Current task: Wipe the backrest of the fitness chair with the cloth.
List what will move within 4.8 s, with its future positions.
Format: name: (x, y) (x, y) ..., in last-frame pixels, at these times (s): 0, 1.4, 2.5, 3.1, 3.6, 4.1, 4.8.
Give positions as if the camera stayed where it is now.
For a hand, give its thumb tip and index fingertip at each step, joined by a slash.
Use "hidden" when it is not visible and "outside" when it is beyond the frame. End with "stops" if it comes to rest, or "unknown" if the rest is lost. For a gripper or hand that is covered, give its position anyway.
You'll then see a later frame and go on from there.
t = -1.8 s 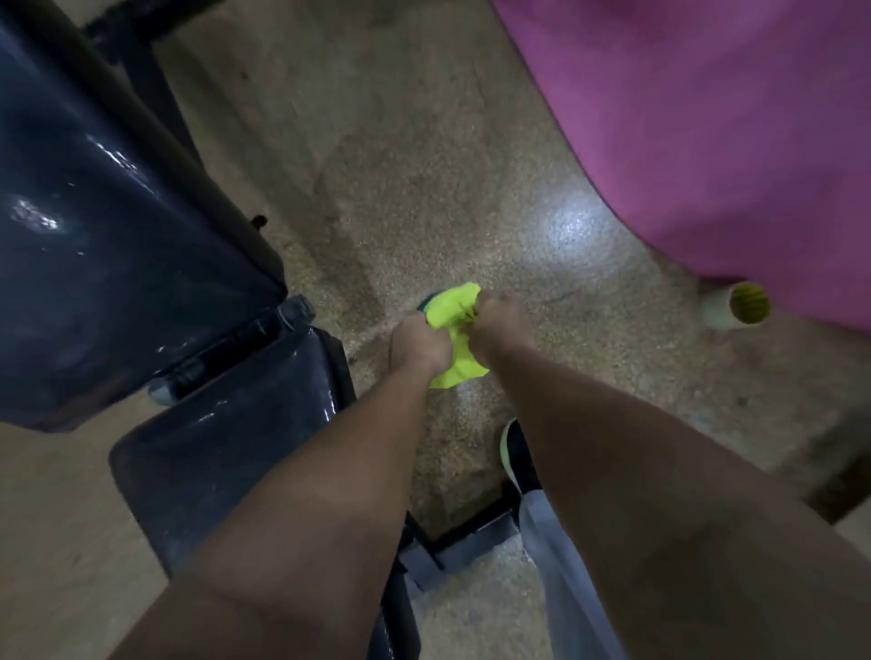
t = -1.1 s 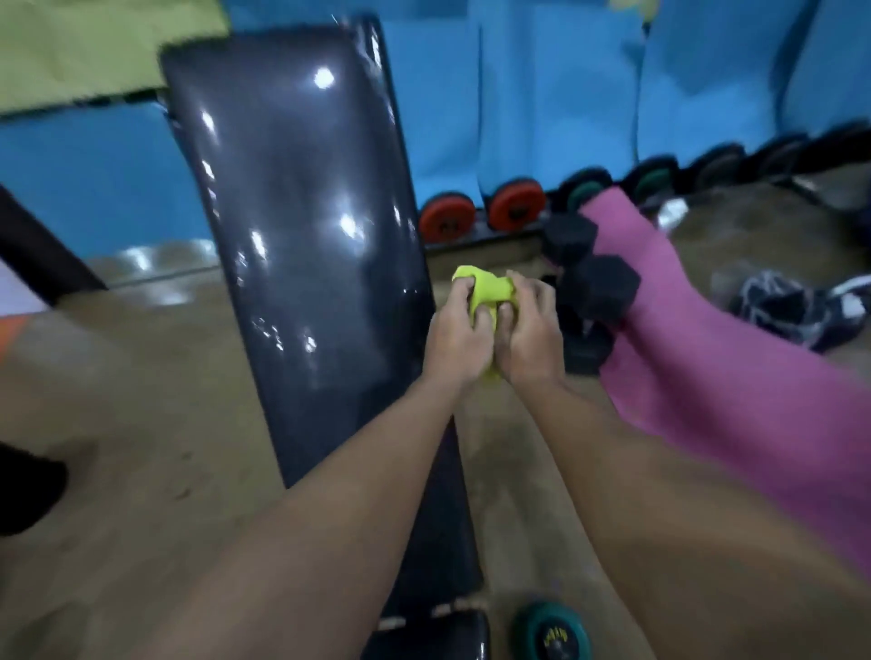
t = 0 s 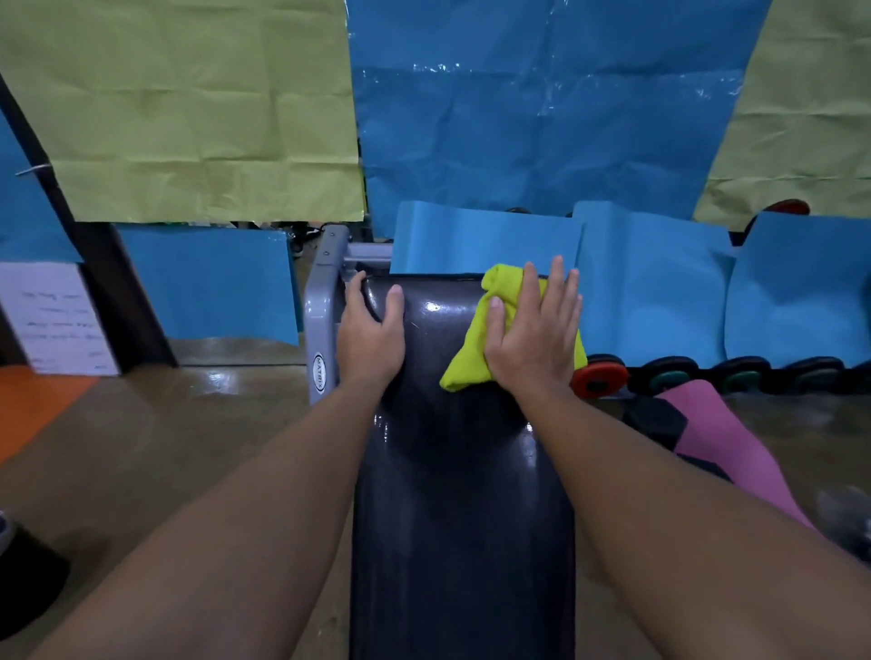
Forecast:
yellow cloth: (506, 329) (507, 330) (514, 336) (499, 347) (507, 340) (502, 327) (491, 341)
left hand: (393, 288)/(364, 272) (390, 284)/(397, 308) (377, 287)/(391, 304) stops
right hand: (498, 299)/(529, 272) (517, 307)/(532, 286) (514, 313)/(540, 279) (474, 330)/(494, 284) (494, 316)/(519, 277) (482, 301)/(509, 263) (481, 315)/(497, 277)

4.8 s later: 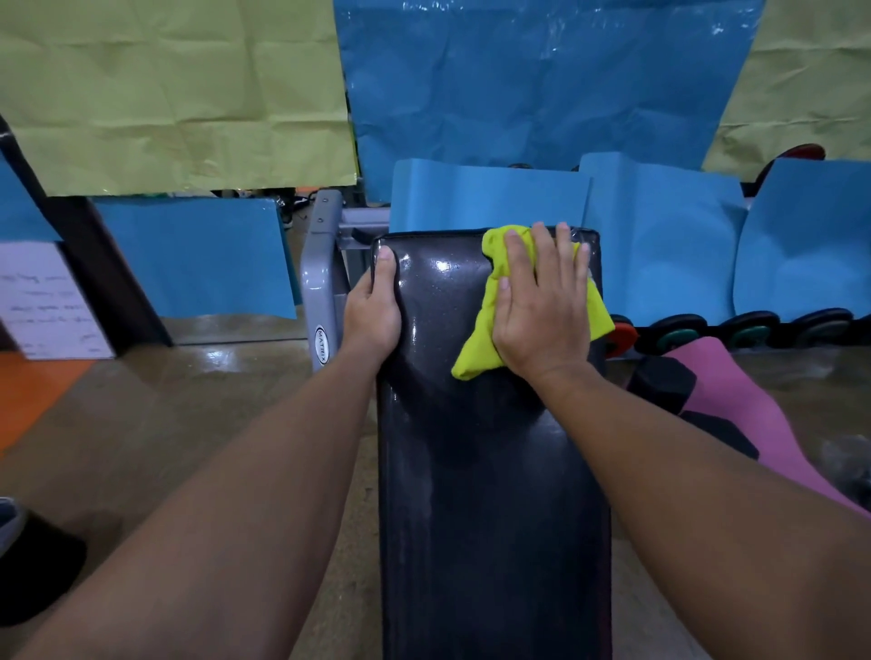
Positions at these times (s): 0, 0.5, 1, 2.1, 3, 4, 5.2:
yellow cloth: (525, 299) (503, 299) (477, 324) (434, 308) (422, 356) (523, 371) (551, 372)
left hand: (384, 250)/(398, 264) (386, 250)/(399, 265) (386, 247)/(400, 260) (394, 227)/(423, 259) (387, 241)/(427, 298) (388, 227)/(415, 264) (385, 231)/(388, 254)
right hand: (508, 273)/(523, 230) (476, 273)/(501, 233) (440, 308)/(456, 250) (401, 288)/(421, 235) (380, 348)/(385, 295) (491, 356)/(512, 298) (533, 357)/(557, 299)

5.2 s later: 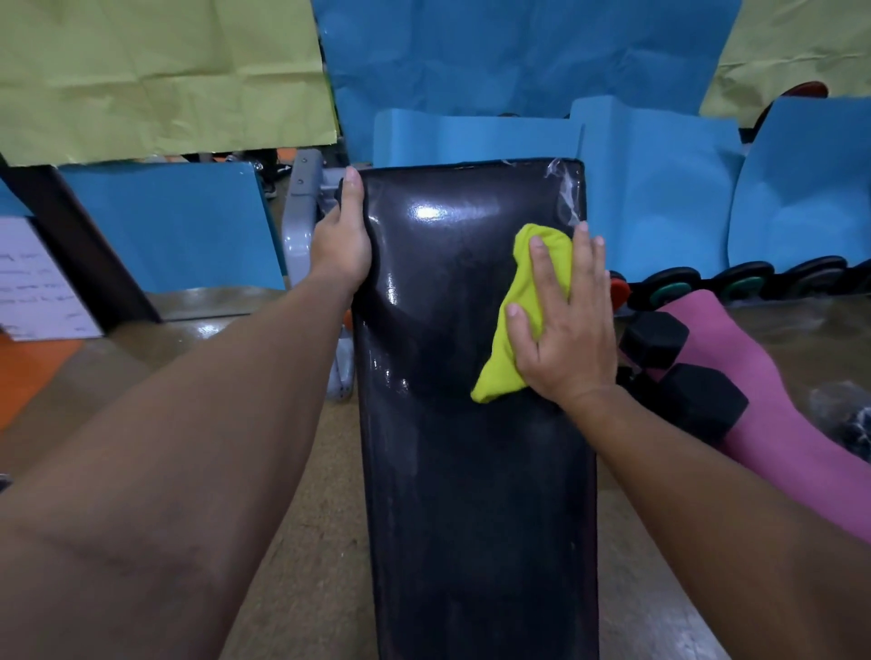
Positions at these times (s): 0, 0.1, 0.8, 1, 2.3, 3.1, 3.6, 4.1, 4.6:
yellow cloth: (533, 313) (532, 290) (525, 271) (524, 296) (530, 294) (500, 311) (511, 315) (528, 320) (531, 310)
left hand: (352, 167)/(360, 199) (353, 170)/(367, 200) (352, 173)/(378, 220) (348, 171)/(371, 217) (363, 211)/(382, 256) (359, 215)/(379, 261) (355, 214)/(376, 261) stops
right hand: (514, 298)/(539, 236) (512, 273)/(545, 213) (502, 253)/(532, 196) (498, 279)/(523, 218) (502, 277)/(526, 224) (455, 299)/(476, 232) (473, 304)/(496, 239) (492, 305)/(518, 240) (504, 297)/(535, 234)

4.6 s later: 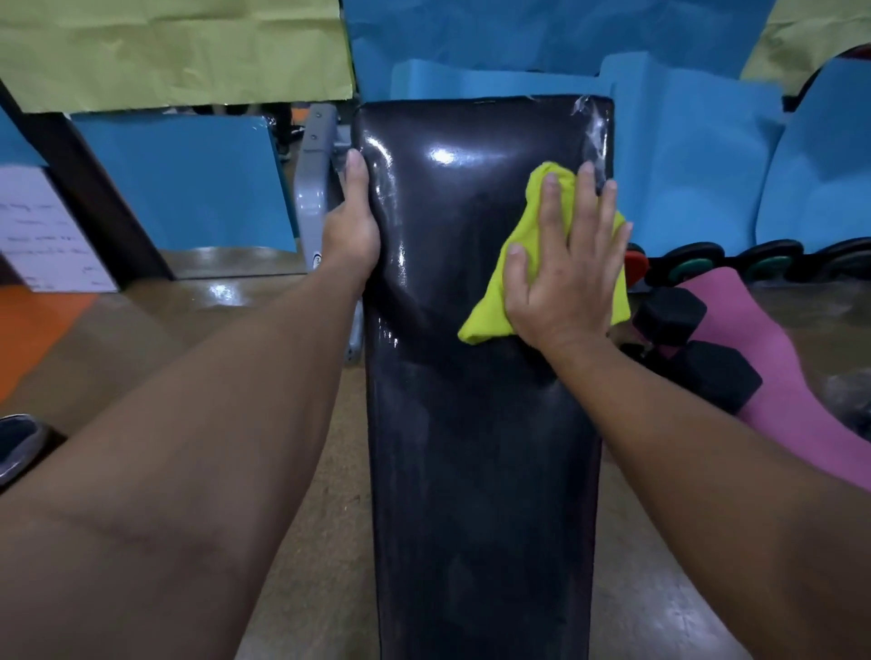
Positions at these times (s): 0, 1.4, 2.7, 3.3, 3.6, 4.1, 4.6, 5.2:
yellow cloth: (547, 259) (460, 257) (415, 302) (412, 336) (415, 333) (508, 352) (533, 360) (524, 334)
left hand: (365, 149)/(391, 202) (358, 149)/(391, 198) (361, 148)/(402, 203) (391, 142)/(396, 157) (386, 145)/(389, 156) (385, 156)/(393, 186) (389, 175)/(405, 220) (383, 202)/(400, 245)
right hand: (520, 244)/(557, 177) (413, 247)/(432, 176) (373, 299)/(384, 231) (365, 334)/(370, 267) (368, 329)/(372, 262) (461, 341)/(489, 279) (490, 347)/(519, 287) (482, 320)/(517, 258)

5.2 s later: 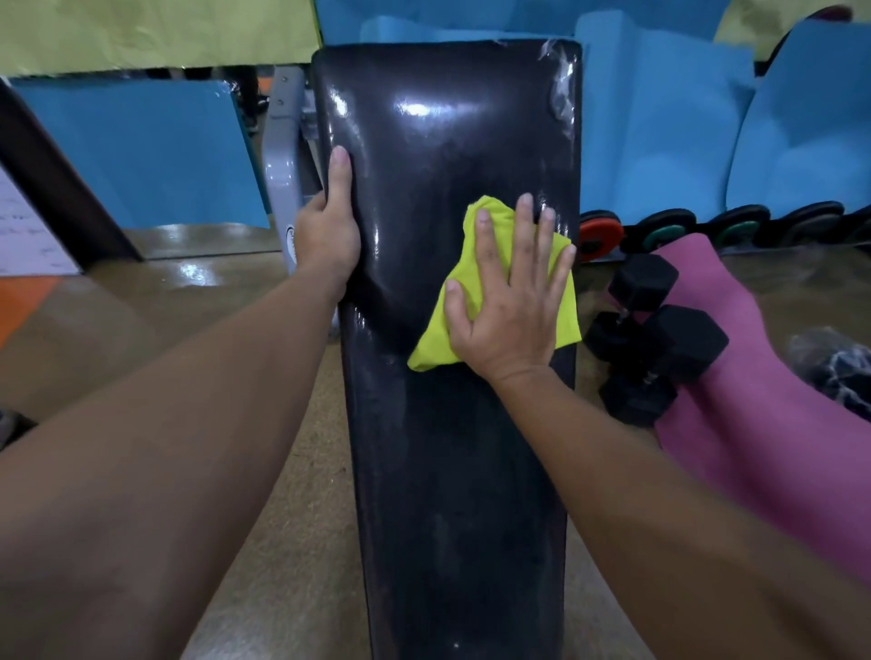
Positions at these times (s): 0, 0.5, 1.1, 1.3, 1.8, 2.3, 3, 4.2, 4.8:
yellow cloth: (495, 288) (499, 310) (519, 319) (498, 299) (489, 324) (496, 342) (517, 312) (496, 325) (458, 338)
left hand: (349, 153)/(368, 201) (346, 152)/(364, 205) (345, 157)/(364, 212) (346, 159)/(363, 216) (336, 158)/(361, 213) (337, 158)/(361, 216) stops
right hand: (454, 276)/(487, 211) (460, 298)/(482, 237) (483, 306)/(511, 246) (461, 287)/(494, 226) (449, 312)/(473, 251) (455, 331)/(477, 270) (487, 299)/(524, 240) (456, 313)/(478, 254) (413, 330)/(430, 267)

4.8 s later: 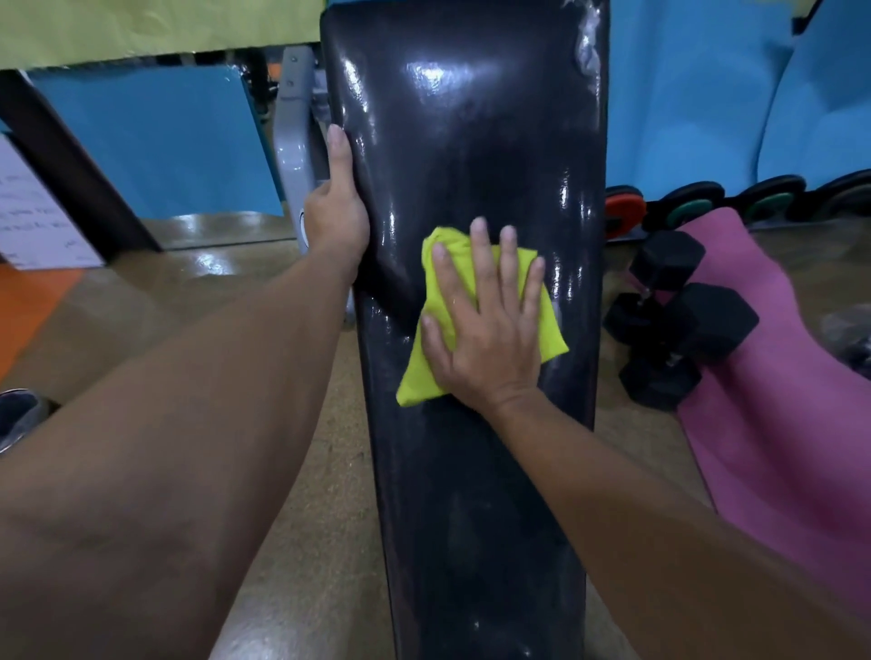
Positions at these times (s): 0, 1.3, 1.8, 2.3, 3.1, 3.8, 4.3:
yellow cloth: (476, 313) (449, 331) (433, 329) (437, 345) (420, 365) (520, 355) (520, 344)
left hand: (348, 130)/(372, 193) (350, 135)/(374, 191) (348, 136)/(374, 188) (347, 138)/(379, 188) (350, 140)/(373, 187) (387, 191)/(379, 204) (381, 183)/(386, 216)
right hand: (430, 306)/(447, 239) (403, 327)/(405, 262) (391, 320)/(387, 257) (394, 337)/(392, 279) (376, 361)/(368, 304) (480, 339)/(500, 282) (480, 329)/(506, 273)

